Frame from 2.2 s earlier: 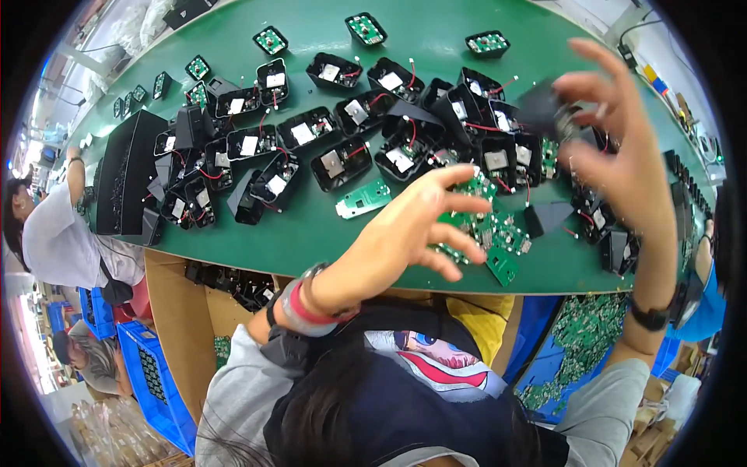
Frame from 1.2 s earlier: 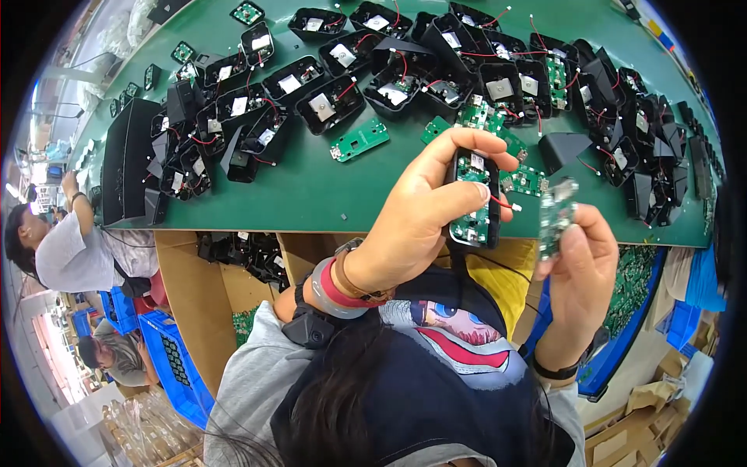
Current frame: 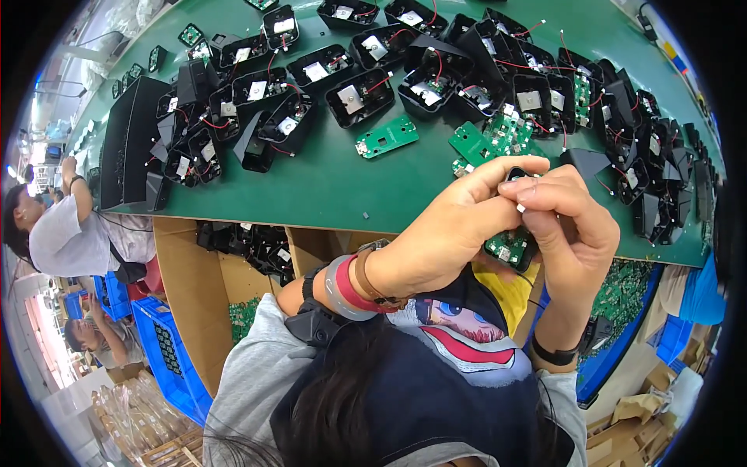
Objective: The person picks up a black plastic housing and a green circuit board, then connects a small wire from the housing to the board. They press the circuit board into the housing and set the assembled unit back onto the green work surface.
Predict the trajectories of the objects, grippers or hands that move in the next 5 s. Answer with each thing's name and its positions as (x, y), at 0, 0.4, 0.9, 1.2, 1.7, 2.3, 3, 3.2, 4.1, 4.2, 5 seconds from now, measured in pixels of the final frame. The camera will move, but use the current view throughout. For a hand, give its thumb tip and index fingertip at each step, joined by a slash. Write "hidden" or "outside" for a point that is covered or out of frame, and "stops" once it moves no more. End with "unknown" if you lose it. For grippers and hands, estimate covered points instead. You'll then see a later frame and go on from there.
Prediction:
black housing with fitted circuit board: (514, 224) (533, 197) (534, 197) (536, 200) (532, 203) (541, 207) (535, 210) (529, 209) (522, 213) (530, 218) (521, 218)
left hand: (525, 215)/(539, 161) (535, 221)/(532, 152) (550, 249)/(534, 140) (548, 254)/(528, 143) (534, 262)/(530, 146) (542, 256)/(543, 154) (537, 248)/(544, 157) (533, 228)/(545, 166) (527, 221)/(537, 175) (532, 224)/(536, 167) (519, 215)/(527, 160)
right hand: (516, 209)/(521, 194) (562, 207)/(566, 182) (551, 219)/(555, 200) (554, 226)/(602, 178) (546, 228)/(591, 170) (555, 224)/(577, 206) (546, 225)/(553, 209) (540, 226)/(551, 211) (529, 220)/(546, 219) (534, 228)/(551, 219) (512, 263)/(562, 213)

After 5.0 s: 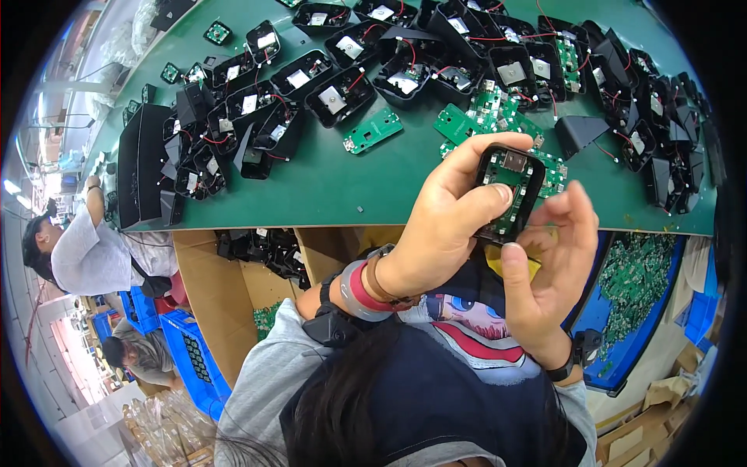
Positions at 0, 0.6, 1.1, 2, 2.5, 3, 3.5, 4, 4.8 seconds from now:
black housing with fitted circuit board: (507, 194) (515, 166) outside outside stops
black housing with fitted circuit board: (579, 134) (579, 134) (579, 134) (579, 134) (545, 136) (477, 124) (469, 120) (473, 175) (486, 163)
green circuit board: hidden hidden hidden (536, 175) (535, 177) (534, 179) (580, 174) (543, 133) (505, 114)
left hand: (505, 191)/(511, 133) (504, 191)/(512, 124) (515, 189)/(507, 105) (456, 174)/(468, 152) (529, 186)/(503, 86) (486, 136)/(479, 93) (471, 137)/(467, 98) (486, 155)/(482, 127) (500, 149)/(501, 108)
right hand: (508, 244)/(555, 184) (521, 188)/(523, 128) outside (617, 156)/(595, 103) (564, 139)/(561, 100) (542, 209)/(552, 168) (590, 177)/(591, 159) (561, 145)/(563, 113) (523, 147)/(530, 109)

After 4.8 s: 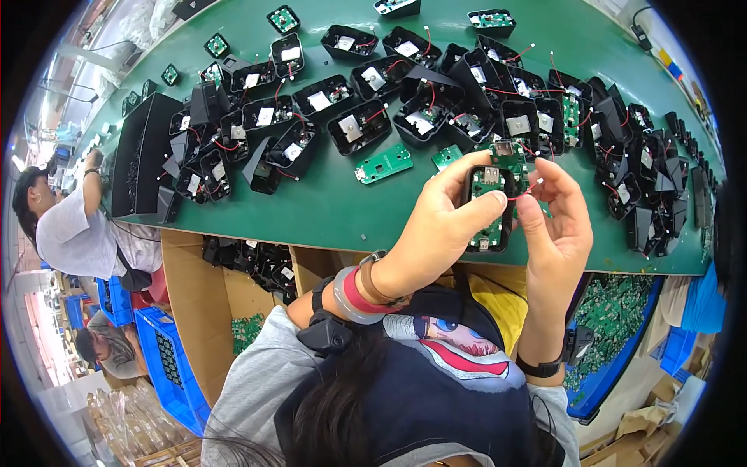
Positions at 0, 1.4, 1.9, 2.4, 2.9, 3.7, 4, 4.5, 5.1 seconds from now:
black housing with fitted circuit board: (488, 208) (505, 196) (504, 203) (522, 213) (527, 215) (521, 219) (515, 223) (516, 208) (524, 36)
left hand: (503, 197)/(506, 159) (525, 244)/(515, 151) (519, 270)/(514, 155) (520, 257)/(525, 165) (526, 257)/(528, 166) (517, 238)/(527, 180) (514, 236)/(522, 191) (511, 205)/(509, 150) (456, 223)/(468, 192)
right hand: (522, 197)/(532, 162) (529, 221)/(541, 211) (535, 224)/(542, 214) (536, 228)/(545, 217) (532, 225)/(537, 213) (527, 227)/(551, 216) (518, 231)/(538, 222) (524, 216)/(527, 171) (536, 34)/(515, 26)

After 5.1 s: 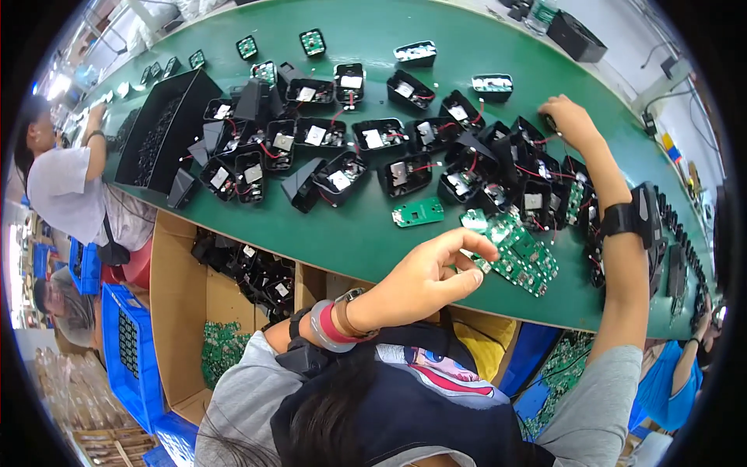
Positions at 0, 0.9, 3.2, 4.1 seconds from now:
black housing with fitted circuit board: (552, 120) (572, 134) stops
black plastic housing with red wire: (608, 269) (608, 269) (534, 274) (504, 275)
left hand: (479, 276)/(491, 252) (457, 281)/(474, 261) (547, 304)/(545, 263) (503, 272)/(509, 262)
right hand: (561, 119)/(545, 107) (576, 302)/(591, 284) (543, 283)/(547, 276) (555, 283)/(569, 260)

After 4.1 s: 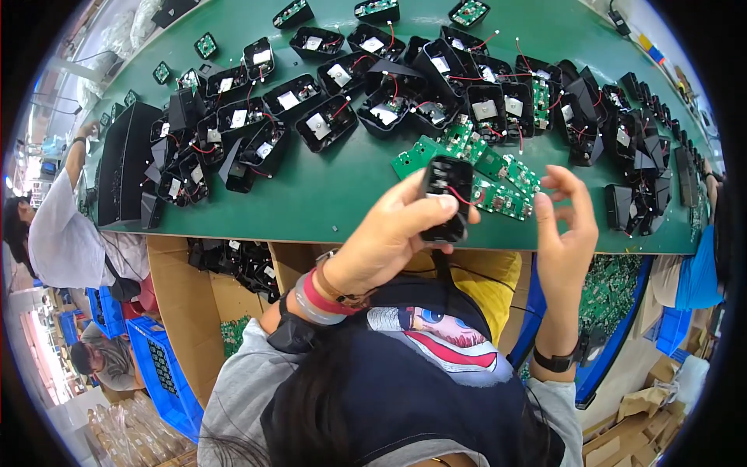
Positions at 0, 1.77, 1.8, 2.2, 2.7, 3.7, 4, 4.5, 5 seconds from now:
black plastic housing with red wire: (446, 200) (479, 206) (478, 206) (481, 207) (488, 223) (474, 234) (485, 228) (489, 218) (487, 216)
green circuit board: (502, 200) (508, 224) (505, 224) (513, 226) (521, 244) (517, 249) (498, 228) (509, 220) (509, 218)
left hand: (450, 197)/(465, 184) (506, 222)/(498, 166) (506, 222)/(497, 166) (511, 232)/(499, 161) (514, 246)/(506, 157) (507, 249)/(509, 158) (500, 204)/(505, 164) (512, 252)/(516, 178) (504, 246)/(513, 179)
right hand: (539, 200)/(549, 170) (521, 194)/(512, 166) (521, 195)/(513, 166) (533, 203)/(535, 185) (544, 206)/(535, 191) (536, 214)/(525, 201) (527, 206)/(522, 196) (518, 231)/(539, 196) (521, 231)/(528, 230)

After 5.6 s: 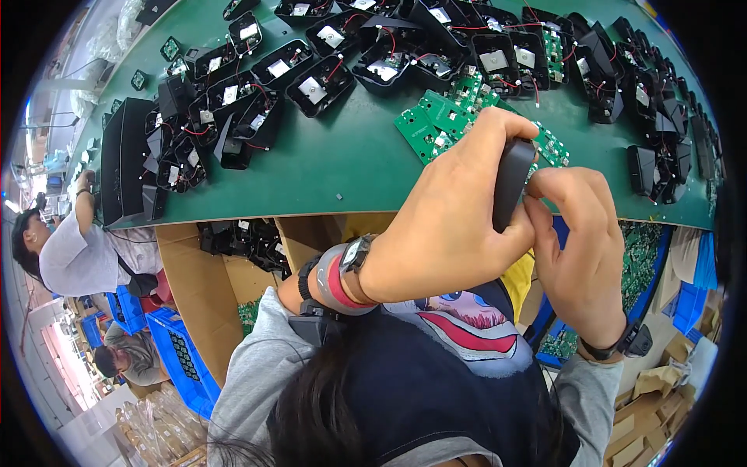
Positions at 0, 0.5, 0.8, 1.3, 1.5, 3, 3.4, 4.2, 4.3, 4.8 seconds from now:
black plastic housing with red wire: (511, 183) (499, 186) (502, 189) (510, 195) (508, 197) (503, 188) (507, 192) (501, 204) (502, 205) (505, 212)
green circuit board: (532, 175) (526, 189) (530, 192) (537, 191) (532, 194) (521, 188) (524, 193) (505, 198) (505, 201) (514, 210)
left hand: (518, 207)/(527, 129) (535, 242)/(529, 137) (543, 248)/(529, 140) (542, 254)/(539, 129) (535, 250)/(539, 130) (517, 235)/(536, 140) (511, 238)/(541, 153) (507, 215)/(531, 154) (509, 218)/(531, 154) (515, 241)/(536, 177)
right hand: (532, 201)/(545, 172) (541, 211)/(581, 139) (548, 207)/(571, 149) (541, 212)/(558, 195) (536, 210)/(556, 191) (535, 200)/(537, 189) (543, 206)/(545, 195) (519, 218)/(520, 199) (520, 225)/(522, 203) (524, 223)/(536, 206)

